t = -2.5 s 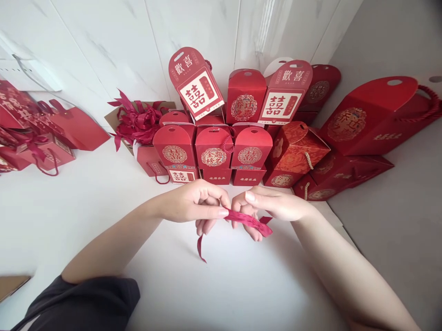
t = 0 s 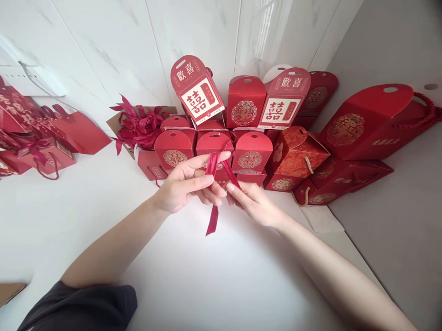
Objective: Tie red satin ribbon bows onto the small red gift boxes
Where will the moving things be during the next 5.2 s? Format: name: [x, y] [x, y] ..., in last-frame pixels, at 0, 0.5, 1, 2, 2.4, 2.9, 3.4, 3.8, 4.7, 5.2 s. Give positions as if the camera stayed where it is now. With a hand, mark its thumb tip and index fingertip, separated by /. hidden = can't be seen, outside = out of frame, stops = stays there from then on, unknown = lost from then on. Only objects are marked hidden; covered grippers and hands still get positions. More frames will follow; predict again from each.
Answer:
red satin ribbon: [221, 164] [240, 191] [232, 201] [236, 212] [234, 202] [225, 177] [237, 210] [234, 173] [234, 188] [235, 196]
left hand: [214, 179]/[227, 155] [226, 203]/[232, 206] [227, 215]/[241, 218] [225, 224]/[207, 223] [228, 212]/[231, 225] [219, 185]/[231, 163] [219, 229]/[246, 218] [208, 183]/[226, 166] [218, 176]/[210, 193] [225, 194]/[217, 213]
right hand: [228, 187]/[224, 201] [251, 195]/[232, 218] [241, 190]/[224, 198] [237, 186]/[223, 194] [235, 189]/[228, 206] [227, 217]/[221, 229] [241, 183]/[226, 192] [258, 215]/[247, 227] [281, 203]/[269, 202] [247, 195]/[231, 177]

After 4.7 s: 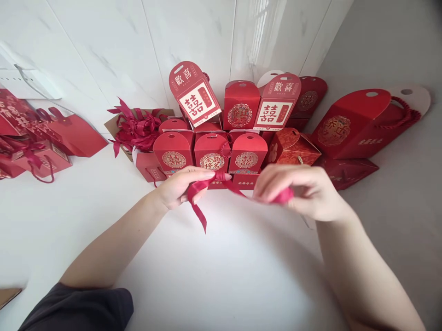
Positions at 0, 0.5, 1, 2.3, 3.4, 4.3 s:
red satin ribbon: [231, 187] [233, 194] [255, 225] [260, 198] [230, 283] [238, 221]
small red gift box with gold emblem and cord handle: [352, 125] [352, 125] [352, 125] [352, 125] [280, 209] [203, 214]
left hand: [216, 176]/[209, 192] [223, 193]/[216, 211] [218, 197]/[224, 200] [198, 201]/[192, 206] outside [209, 232]/[201, 239]
right hand: [275, 200]/[264, 199] [244, 193]/[228, 177] [278, 211]/[257, 199] [380, 141]/[383, 138] [294, 194]/[297, 192] [254, 212]/[275, 218]

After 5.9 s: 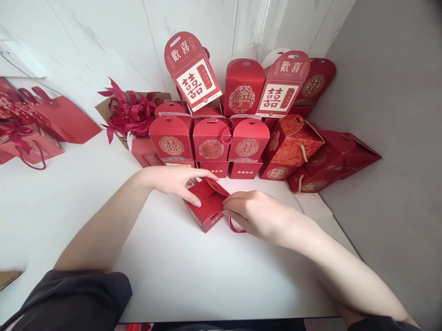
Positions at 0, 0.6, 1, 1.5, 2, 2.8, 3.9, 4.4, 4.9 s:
red satin ribbon: [235, 229] [241, 228] [241, 226] [240, 226] [239, 219] [240, 201] [236, 220] stops
small red gift box with gold emblem and cord handle: [207, 204] [216, 208] [217, 209] [217, 209] stops
left hand: [202, 204]/[219, 180] [210, 200]/[234, 183] [206, 198]/[235, 187] [225, 192]/[227, 192] [228, 198]/[228, 199] [213, 205]/[198, 191] [199, 192]/[202, 182] [199, 190]/[198, 195] [199, 189]/[193, 194]
right hand: [234, 214]/[232, 227] [249, 203]/[266, 214] [246, 192]/[260, 205] [238, 195]/[249, 209] [232, 195]/[240, 207] [239, 171]/[240, 176] [216, 192]/[212, 197] stops

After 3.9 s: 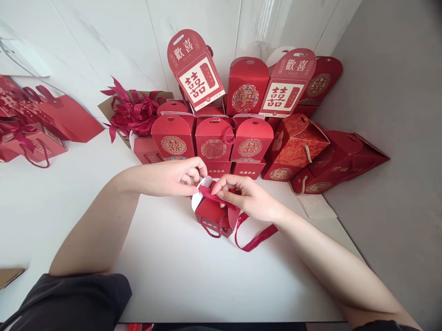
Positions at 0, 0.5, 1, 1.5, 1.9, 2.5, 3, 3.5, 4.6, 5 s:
red satin ribbon: [238, 221] [238, 221] [238, 221] [239, 210] [213, 192] [201, 190] [211, 194] [212, 194] [200, 194] [211, 187]
small red gift box with gold emblem and cord handle: [215, 211] [216, 212] [216, 212] [217, 209] [213, 207] [204, 207] [207, 209] [214, 207] [216, 202] [214, 199]
left hand: [201, 192]/[204, 182] [201, 190]/[199, 195] [201, 189]/[195, 194] [197, 177]/[194, 182] [165, 135]/[169, 138] [144, 115]/[145, 131] [197, 185]/[195, 186] [192, 187]/[186, 197] [192, 184]/[195, 198] [188, 182]/[181, 197]
right hand: [218, 193]/[214, 197] [219, 192]/[214, 197] [218, 193]/[215, 198] [241, 166]/[239, 175] [238, 212]/[241, 207] [243, 179]/[245, 183] [233, 199]/[231, 203] [223, 187]/[234, 206] [241, 242]/[231, 239] [256, 180]/[249, 180]

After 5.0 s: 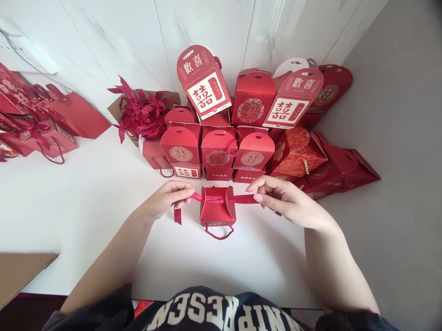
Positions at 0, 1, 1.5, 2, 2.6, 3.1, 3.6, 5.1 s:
red satin ribbon: [215, 199] [239, 182] [237, 155] [241, 156] [250, 158] [255, 163] [252, 165] [260, 162]
small red gift box with gold emblem and cord handle: [218, 207] [227, 205] [228, 203] [227, 200] [230, 201] [234, 209] [230, 208] [234, 214]
left hand: [195, 192]/[188, 204] [218, 160]/[228, 166] [237, 149]/[237, 141] [250, 145]/[252, 143] [261, 147]/[254, 164] [251, 216]/[240, 171] [239, 208]/[239, 179] [243, 217]/[238, 188]
right hand: [256, 197]/[249, 194] [248, 181]/[240, 174] [256, 144]/[255, 149] [252, 131]/[255, 132] [265, 125]/[278, 102] [264, 143]/[270, 162] [262, 138]/[269, 158] [280, 123]/[270, 144]

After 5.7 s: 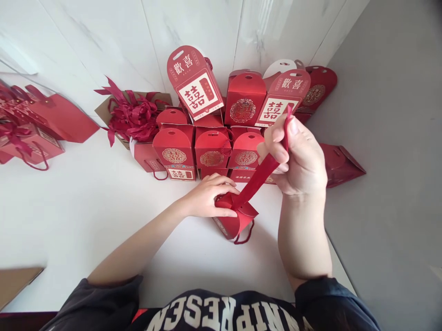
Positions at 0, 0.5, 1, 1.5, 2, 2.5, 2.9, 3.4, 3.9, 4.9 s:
red satin ribbon: [261, 175] [266, 192] [285, 202] [259, 174] [263, 169] [256, 188] [266, 197] [260, 195] [262, 171] [247, 167]
small red gift box with gold emblem and cord handle: [235, 217] [235, 216] [234, 218] [235, 218] [227, 210] [229, 213] [229, 212] [229, 213] stops
left hand: [236, 216]/[240, 197] [235, 220]/[244, 204] [235, 222]/[246, 205] [234, 219]/[242, 213] [226, 193]/[231, 181] [235, 222]/[236, 188] [226, 218]/[230, 199] [214, 208]/[224, 212] [229, 223]/[229, 202] [233, 207]/[244, 205]
right hand: [288, 118]/[274, 143] [302, 160]/[295, 180] [349, 197]/[331, 208] [287, 122]/[270, 148] [266, 136]/[265, 160] [252, 168]/[252, 181] [275, 176]/[268, 191] [271, 165]/[261, 179] [277, 136]/[266, 159] [262, 126]/[252, 144]

